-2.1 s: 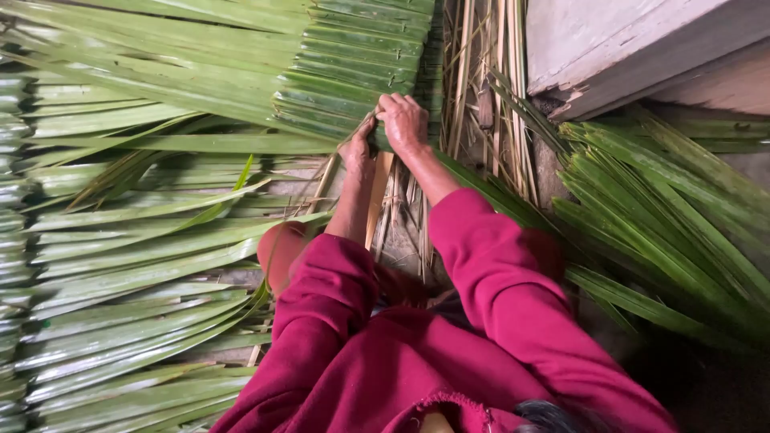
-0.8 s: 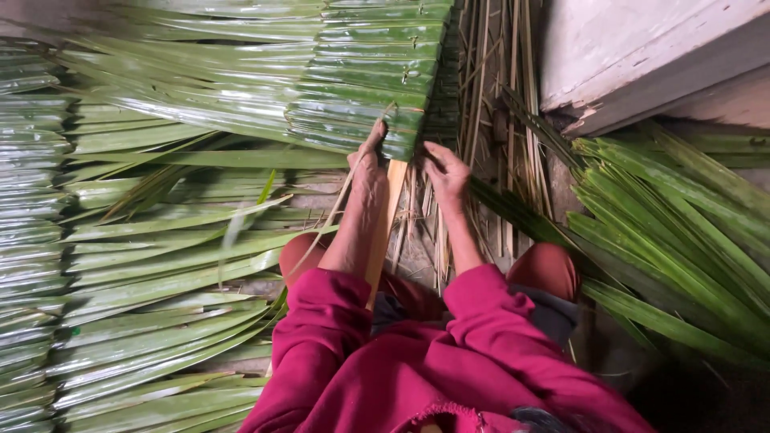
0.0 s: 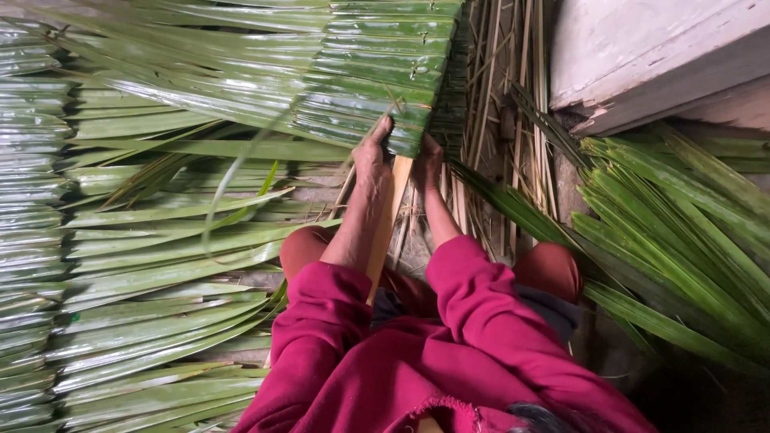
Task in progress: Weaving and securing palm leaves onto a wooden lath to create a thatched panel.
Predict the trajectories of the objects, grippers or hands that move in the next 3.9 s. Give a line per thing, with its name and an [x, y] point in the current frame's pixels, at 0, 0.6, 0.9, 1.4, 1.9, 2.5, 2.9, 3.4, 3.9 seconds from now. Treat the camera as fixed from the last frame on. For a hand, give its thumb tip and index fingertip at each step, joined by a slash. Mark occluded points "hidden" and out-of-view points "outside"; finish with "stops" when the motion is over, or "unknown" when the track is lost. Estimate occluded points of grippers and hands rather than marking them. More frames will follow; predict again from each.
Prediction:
thatched palm leaf panel on wooden lath: [375, 78] [375, 80] [377, 83] [375, 82] [376, 81] [370, 74] [368, 64] [371, 83] [375, 83]
thin stitching strip: [247, 154] [311, 152] [335, 172] [318, 170] [309, 157] [316, 145] [358, 176] [376, 198] [361, 186]
left hand: [390, 116]/[385, 121] [389, 118]/[374, 135] [395, 113]/[380, 132] [392, 116]/[384, 120] [394, 121]/[386, 126] [389, 111]/[383, 126] [390, 115]/[382, 132] [391, 123]/[382, 130] [368, 143]/[387, 129]
right hand: [415, 142]/[403, 135] [419, 141]/[405, 141] [423, 143]/[409, 140] [415, 149]/[402, 147] [415, 141]/[403, 140] [409, 125]/[419, 117] [388, 125]/[390, 127] [393, 160]/[389, 162] [415, 147]/[406, 155]

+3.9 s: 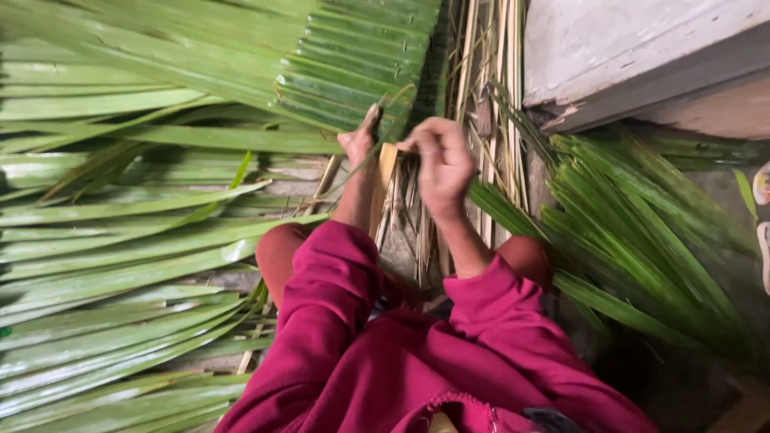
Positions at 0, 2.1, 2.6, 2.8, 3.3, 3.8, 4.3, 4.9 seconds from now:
thatched palm leaf panel on wooden lath: [357, 66] [353, 50] [353, 51] [354, 50] [350, 51] [351, 51] [354, 54] [335, 50]
thin stitching strip: [361, 166] [363, 80] [360, 74] [356, 62] [370, 60] [372, 52] [369, 40] [340, 33]
left hand: [350, 127]/[368, 114] [373, 109]/[366, 112] [377, 107]/[367, 112] [373, 102]/[364, 110] [371, 102]/[364, 110] [373, 95]/[365, 110] [369, 115]/[364, 112] [356, 95]/[353, 107]
right hand: [423, 125]/[414, 134] [367, 121]/[375, 117] [366, 126]/[371, 129] [365, 130]/[370, 125] [362, 127]/[363, 130] [357, 134]/[361, 133] [362, 124]/[365, 123] [372, 124]/[376, 114]

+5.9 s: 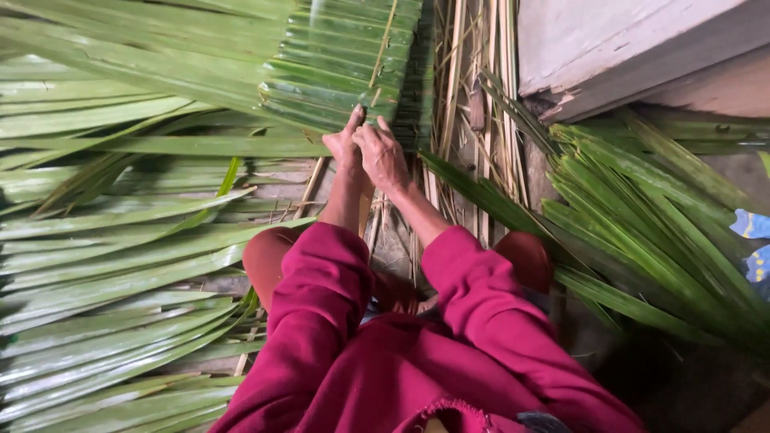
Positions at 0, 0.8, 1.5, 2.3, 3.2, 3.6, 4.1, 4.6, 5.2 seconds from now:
thatched palm leaf panel on wooden lath: [342, 63] [340, 71] [342, 72] [341, 70] [346, 79] [346, 81] [347, 81] [346, 76] [342, 67]
thin stitching strip: [313, 24] [335, 73] [409, 98] [331, 64] [314, 94] [326, 97] [323, 97] [328, 90] [370, 75]
left hand: [364, 105]/[360, 119] [362, 102]/[359, 117] [356, 138]/[358, 144] [367, 112]/[360, 120] [369, 106]/[362, 114] [368, 107]/[362, 114] [368, 107]/[362, 115] [368, 107]/[361, 115] [359, 111]/[351, 121]
right hand: [349, 142]/[355, 139] [346, 156]/[349, 168] [343, 160]/[342, 143] [344, 140]/[354, 140] [350, 174]/[360, 178] [348, 180]/[358, 184] [347, 184]/[356, 186] [346, 186]/[357, 190] [344, 167]/[354, 176]

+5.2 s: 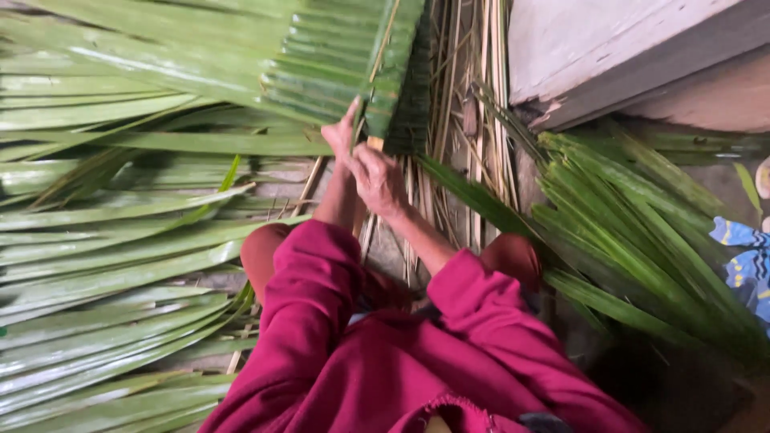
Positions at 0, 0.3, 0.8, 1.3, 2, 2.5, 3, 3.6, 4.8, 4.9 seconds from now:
thatched palm leaf panel on wooden lath: [342, 60] [340, 52] [334, 34] [331, 34] [337, 41] [346, 51] [335, 48] [335, 78] stops
thin stitching strip: [373, 66] [371, 63] [350, 18] [350, 18] [343, 23] [348, 42] [344, 67] stops
bright green palm leaf: [479, 200] [479, 200] [479, 200] hidden hidden hidden [455, 180] stops
left hand: [358, 105]/[350, 114] [362, 87]/[353, 95] [346, 96]/[313, 108] [330, 81]/[323, 67] [358, 74]/[358, 77] [357, 98]/[359, 94] [376, 156]/[370, 149] [374, 152]/[367, 145] stops
right hand: [345, 158]/[354, 167] [352, 150]/[357, 155] [378, 137]/[381, 111] [397, 87]/[394, 61] [395, 70]/[390, 47] [397, 92]/[393, 76] [460, 171]/[459, 162] [460, 185]/[462, 170] stops

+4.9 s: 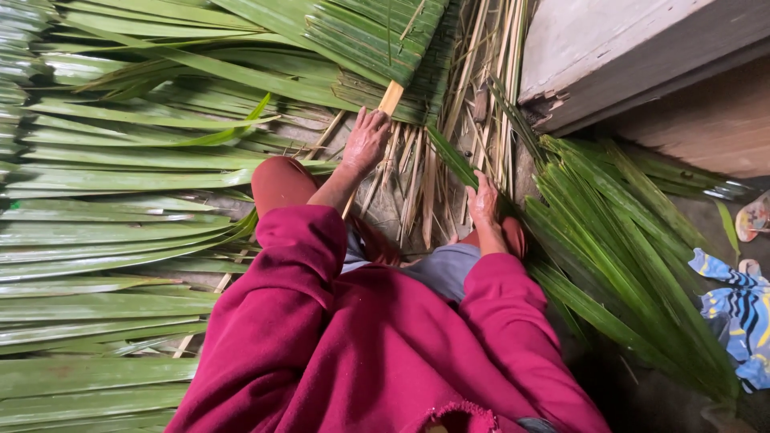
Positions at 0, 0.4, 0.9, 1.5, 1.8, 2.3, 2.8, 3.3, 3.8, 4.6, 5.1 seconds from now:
bright green palm leaf: [467, 174] [471, 174] [520, 193] [526, 227] [520, 218] [518, 218] [513, 211] [544, 224] [594, 185] [528, 161] [490, 181]
brownish green palm leaves: hidden hidden [485, 188] [485, 188] [485, 188] [485, 188] [485, 188] [557, 240] [588, 186] [517, 176] [520, 163]
left hand: [391, 134]/[389, 122] [389, 136]/[389, 123] [388, 136]/[389, 122] [392, 131]/[391, 119] [389, 130]/[390, 120] [390, 135]/[391, 119] [391, 135]/[391, 119] [393, 135]/[394, 121] [392, 136]/[393, 121] [495, 136]/[491, 125] [503, 128]/[499, 108]
right hand: [467, 188]/[475, 171] [476, 188]/[479, 169] [521, 208]/[526, 189] [535, 244]/[533, 224] [539, 240]/[533, 222] [539, 246]/[531, 227] [540, 245]/[534, 220] [544, 238]/[554, 224] [572, 206]/[600, 189] [521, 184]/[545, 158] [506, 181]/[518, 150]

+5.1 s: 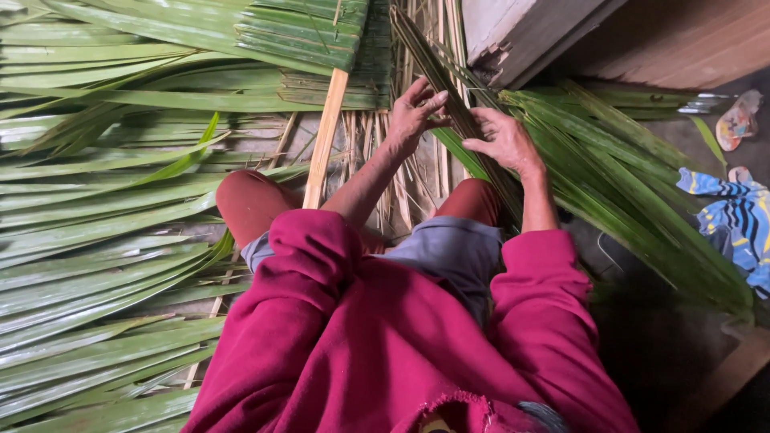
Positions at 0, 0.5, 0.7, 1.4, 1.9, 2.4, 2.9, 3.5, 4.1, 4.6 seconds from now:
brownish green palm leaves: [467, 126] [458, 120] [462, 125] [476, 115] [471, 114] [454, 107] [442, 110] [404, 102] [385, 110] [386, 110]
left hand: [447, 93]/[440, 72] [433, 87]/[435, 62] [422, 80]/[425, 68] [410, 75]/[413, 62] [394, 77]/[398, 85] [372, 75]/[377, 84] [349, 79]/[358, 88] [309, 82]/[316, 97] [292, 94]/[296, 105] [295, 92]/[297, 107]
right hand: [464, 147]/[471, 111] [470, 139]/[464, 106] [474, 115]/[479, 77] [471, 92]/[459, 56] [459, 101]/[441, 69] [438, 92]/[416, 60] [413, 95]/[391, 66] [371, 88]/[365, 65] [358, 104]/[357, 87] [359, 104]/[360, 86]

